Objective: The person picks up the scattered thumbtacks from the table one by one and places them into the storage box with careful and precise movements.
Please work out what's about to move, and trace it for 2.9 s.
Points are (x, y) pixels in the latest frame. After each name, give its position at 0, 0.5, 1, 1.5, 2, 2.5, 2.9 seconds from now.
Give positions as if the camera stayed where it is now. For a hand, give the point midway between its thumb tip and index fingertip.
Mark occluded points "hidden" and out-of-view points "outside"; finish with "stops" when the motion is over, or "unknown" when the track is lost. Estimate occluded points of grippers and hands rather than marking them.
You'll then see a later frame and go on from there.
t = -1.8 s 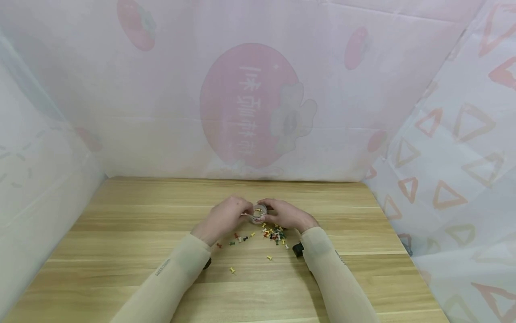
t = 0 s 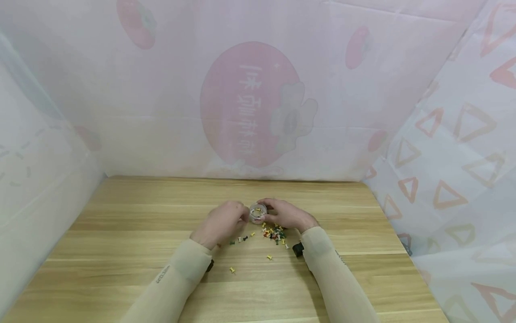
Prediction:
left hand: (238, 223) (245, 215) (247, 212) (242, 215) (221, 221) (199, 231) (187, 236)

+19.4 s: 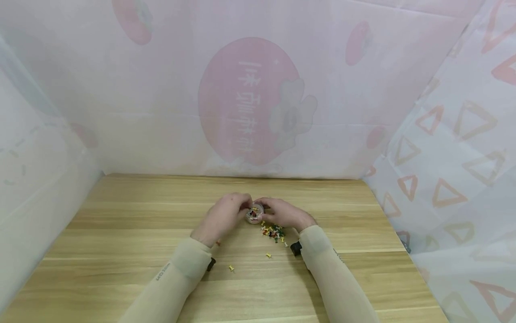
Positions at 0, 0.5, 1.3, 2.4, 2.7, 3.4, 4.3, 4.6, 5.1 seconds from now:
red thumbtack: (218, 243) (218, 243) (218, 243) hidden hidden (242, 212) (250, 213) hidden hidden
left hand: (244, 210) (245, 211) (227, 218) (209, 239) (215, 229) (237, 213) (244, 213) (246, 223) (236, 242)

